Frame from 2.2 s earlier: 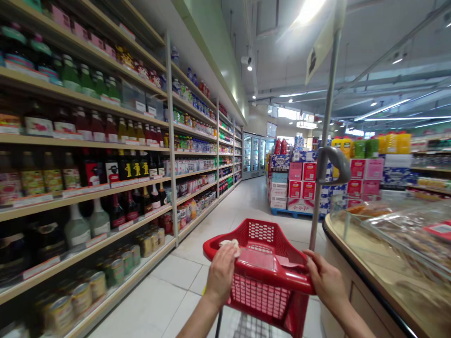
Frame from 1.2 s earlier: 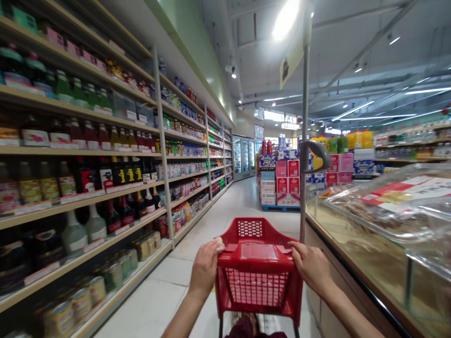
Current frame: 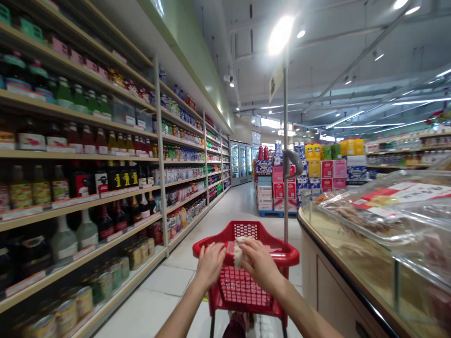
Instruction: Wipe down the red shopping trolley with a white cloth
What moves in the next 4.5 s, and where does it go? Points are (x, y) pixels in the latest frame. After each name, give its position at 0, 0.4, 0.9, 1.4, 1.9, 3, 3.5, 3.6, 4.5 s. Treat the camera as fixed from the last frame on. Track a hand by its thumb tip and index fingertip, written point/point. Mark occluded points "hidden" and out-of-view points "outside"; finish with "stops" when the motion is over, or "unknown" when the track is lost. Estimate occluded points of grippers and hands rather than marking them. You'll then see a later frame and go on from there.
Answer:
white cloth: (238, 253) (279, 250) (250, 251) hidden hidden (274, 249) (232, 243) (248, 243) (277, 247)
left hand: (225, 248)/(226, 237) (229, 261)/(229, 246) (234, 265)/(234, 247) (234, 268)/(234, 250) (228, 267)/(230, 248) (229, 268)/(230, 248) (232, 269)/(232, 249) (231, 269)/(232, 249) (229, 270)/(228, 248)
right hand: (239, 260)/(233, 246) (281, 250)/(274, 246) (260, 252)/(252, 245) (240, 261)/(233, 251) (271, 254)/(267, 245) (285, 249)/(278, 234) (234, 255)/(231, 244) (255, 251)/(249, 242) (280, 250)/(272, 246)

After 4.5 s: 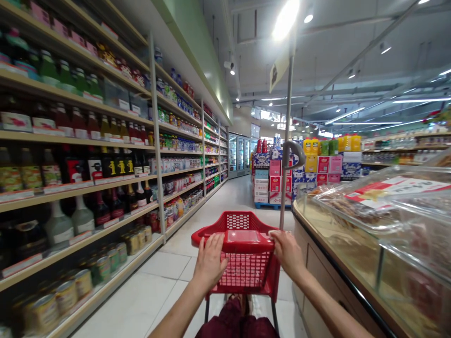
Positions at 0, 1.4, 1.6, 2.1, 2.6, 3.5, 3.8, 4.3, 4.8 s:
white cloth: (272, 236) (257, 241) (258, 240) (261, 239) (270, 234) (267, 231) (244, 235) (262, 235) (245, 242)
left hand: (225, 255)/(225, 235) (221, 258)/(224, 237) (223, 257)/(226, 236) (224, 260)/(228, 236) (224, 261)/(228, 236) (217, 264)/(221, 240) (215, 265)/(220, 240) (215, 268)/(219, 243) (247, 251)/(244, 231)
right hand: (274, 239)/(267, 235) (265, 251)/(254, 242) (291, 238)/(282, 234) (261, 250)/(256, 233) (270, 239)/(263, 233) (265, 239)/(259, 231) (250, 243)/(243, 237) (259, 242)/(253, 233) (261, 231)/(260, 223)

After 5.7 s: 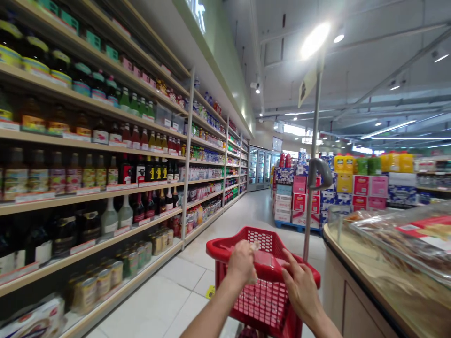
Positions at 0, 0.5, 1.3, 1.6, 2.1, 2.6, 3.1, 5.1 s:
red shopping trolley: (259, 279) (259, 282) (265, 284) (264, 279) (265, 281) (265, 280) (268, 283) (269, 281)
white cloth: (255, 247) (273, 259) (276, 264) (243, 246) (262, 255) (260, 255) hidden (277, 256)
left hand: (251, 251)/(255, 253) (268, 258)/(266, 258) (270, 255)/(270, 258) (250, 249)/(254, 252) (258, 255)/(262, 254) (254, 252)/(257, 253) (242, 250)/(245, 252) (269, 246)/(268, 243)
right hand: (284, 269)/(283, 249) (285, 272)/(285, 250) (291, 276)/(290, 252) (291, 278)/(291, 255) (289, 275)/(289, 254) (291, 277)/(290, 254) (301, 284)/(297, 260) (299, 278)/(299, 254)

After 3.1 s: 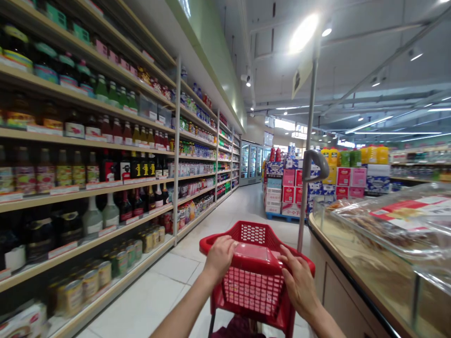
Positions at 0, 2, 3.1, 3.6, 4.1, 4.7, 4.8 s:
red shopping trolley: (254, 270) (255, 269) (258, 245) (249, 260) (249, 272) (253, 272) (253, 271)
white cloth: hidden (263, 246) (293, 247) (295, 259) (295, 257) (260, 255) (276, 254)
left hand: (230, 242)/(233, 243) (255, 236)/(255, 233) unknown
right hand: (284, 269)/(281, 247) (282, 264)/(282, 242) (300, 248)/(295, 250) (298, 260)/(289, 252) (290, 260)/(282, 247) (269, 263)/(263, 248) (282, 260)/(276, 247)

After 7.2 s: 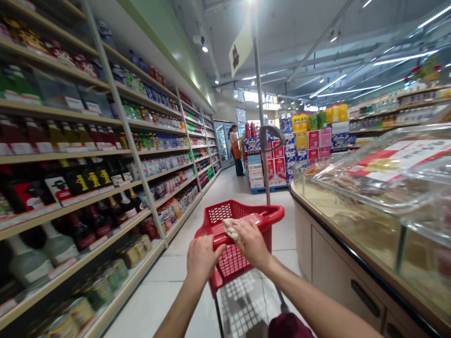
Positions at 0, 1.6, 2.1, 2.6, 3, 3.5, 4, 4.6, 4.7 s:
red shopping trolley: (234, 240) (234, 235) (235, 230) (251, 236) (246, 232) (246, 227) (237, 231) (232, 234) (231, 236)
white cloth: (230, 229) (283, 206) (271, 216) (259, 227) (249, 235) (237, 240) (276, 243) (276, 212) (267, 213)
left hand: (223, 243)/(215, 241) (235, 252)/(233, 241) (230, 273)/(222, 254) (232, 270)/(224, 252) (232, 268)/(230, 249) (215, 275)/(215, 258) (232, 259)/(230, 241) (225, 267)/(223, 250) (226, 268)/(224, 251)
right hand: (242, 232)/(235, 222) (283, 215)/(277, 208) unknown

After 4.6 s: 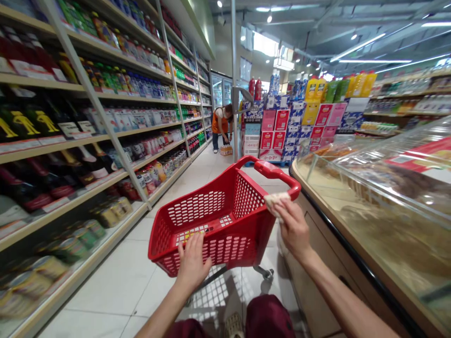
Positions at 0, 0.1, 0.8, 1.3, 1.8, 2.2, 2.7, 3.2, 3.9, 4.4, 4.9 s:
red shopping trolley: (215, 222) (214, 224) (215, 235) (212, 235) (221, 227) (221, 229) (227, 223) (227, 218) (237, 208) (238, 202) (239, 202)
white cloth: (276, 202) (264, 203) (248, 230) (259, 233) (232, 242) (204, 252) (197, 255) (189, 258) (224, 252) (240, 243) (239, 248)
left hand: (203, 257)/(203, 236) (204, 259)/(203, 238) (201, 262)/(202, 246) (246, 236)/(250, 227) (220, 247)/(227, 235) (190, 258)/(197, 246) (182, 263)/(190, 249) (178, 262)/(187, 253) (221, 258)/(228, 250) (229, 250)/(237, 241) (232, 255)/(239, 244)
right hand: (280, 225)/(272, 214) (271, 217)/(262, 208) (248, 239)/(241, 230) (268, 227)/(261, 213) (256, 232)/(250, 222) (249, 237)/(245, 227) (245, 236)/(243, 227) (248, 220)/(246, 215) (246, 246)/(244, 238) (257, 243)/(255, 229) (259, 251)/(257, 232)

